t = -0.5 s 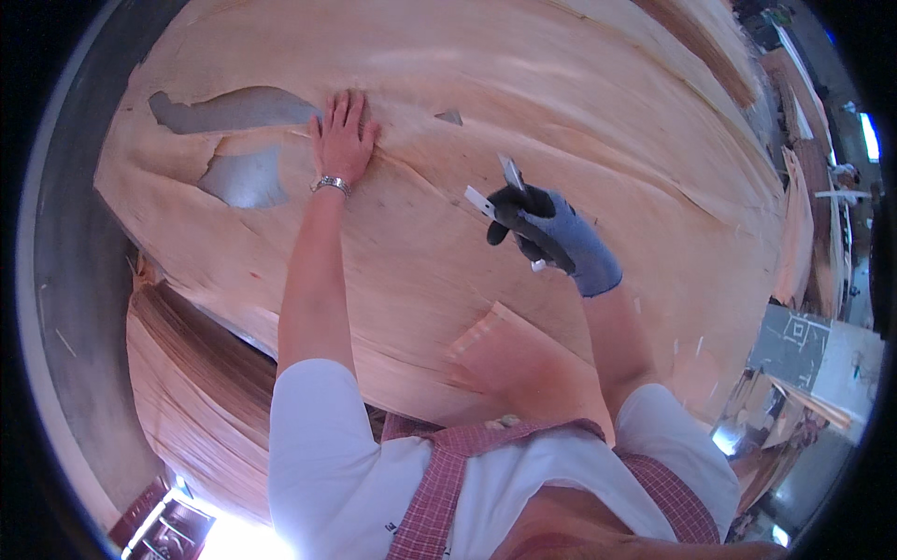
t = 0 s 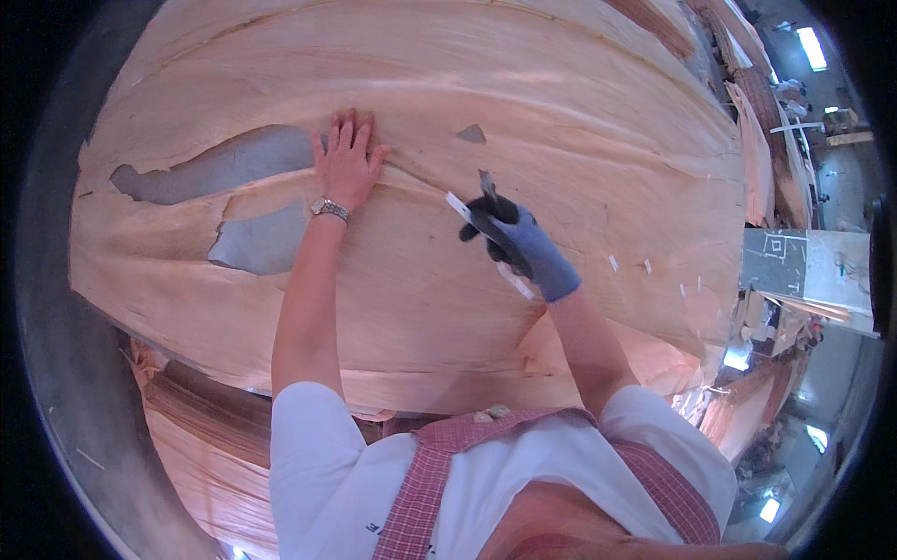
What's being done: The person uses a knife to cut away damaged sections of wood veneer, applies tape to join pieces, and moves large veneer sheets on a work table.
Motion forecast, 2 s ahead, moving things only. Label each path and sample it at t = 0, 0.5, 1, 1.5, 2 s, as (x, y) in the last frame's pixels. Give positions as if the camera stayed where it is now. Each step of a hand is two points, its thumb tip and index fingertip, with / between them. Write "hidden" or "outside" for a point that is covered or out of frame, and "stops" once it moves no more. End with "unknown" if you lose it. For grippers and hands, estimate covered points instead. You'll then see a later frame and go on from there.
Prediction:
utility knife: (491, 195) (450, 160) (453, 161) (409, 155) (408, 165)
white tape strip: (461, 209) (425, 168) (425, 168) (383, 162) (389, 176)
large veneer sheet with holes: (413, 231) (402, 240) (397, 235) (386, 230) (386, 230)
left hand: (382, 146)/(367, 116) (375, 173)/(363, 162) (360, 156)/(357, 134) (357, 162)/(378, 135) (364, 178)/(385, 162)
right hand: (477, 213)/(470, 210) (431, 171)/(427, 179) (435, 173)/(430, 180) (392, 162)/(395, 166) (392, 176)/(397, 180)

